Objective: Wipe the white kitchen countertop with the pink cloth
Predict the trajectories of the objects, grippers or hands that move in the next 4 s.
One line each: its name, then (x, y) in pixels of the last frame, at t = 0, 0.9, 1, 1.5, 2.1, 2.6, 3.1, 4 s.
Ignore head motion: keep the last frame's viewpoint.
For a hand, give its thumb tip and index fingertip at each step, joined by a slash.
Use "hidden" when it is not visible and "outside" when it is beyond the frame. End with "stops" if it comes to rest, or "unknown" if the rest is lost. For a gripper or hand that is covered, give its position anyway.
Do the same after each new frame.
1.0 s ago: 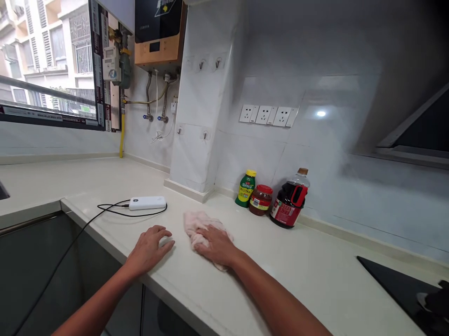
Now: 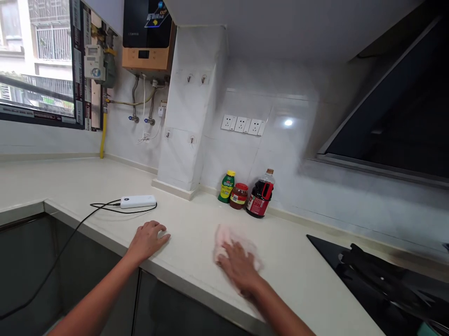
pink cloth: (235, 252) (350, 307) (348, 310) (189, 250) outside (268, 304) (216, 275) hidden
right hand: (221, 256)/(223, 247) (341, 330)/(330, 312) (327, 323)/(320, 308) (194, 279)/(199, 263) outside (243, 323)/(248, 313) (205, 308)/(207, 286) unknown

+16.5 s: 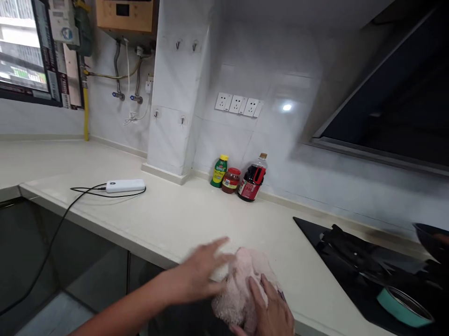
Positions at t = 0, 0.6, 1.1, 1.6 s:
pink cloth: (244, 287) (196, 258) (339, 330) (304, 304)
left hand: (220, 283)/(231, 258) (189, 230)/(190, 227) (193, 238)/(191, 230) (194, 240)/(194, 229)
right hand: (244, 313)/(250, 278) (185, 286)/(184, 250) outside/(344, 329) (321, 331)/(300, 300)

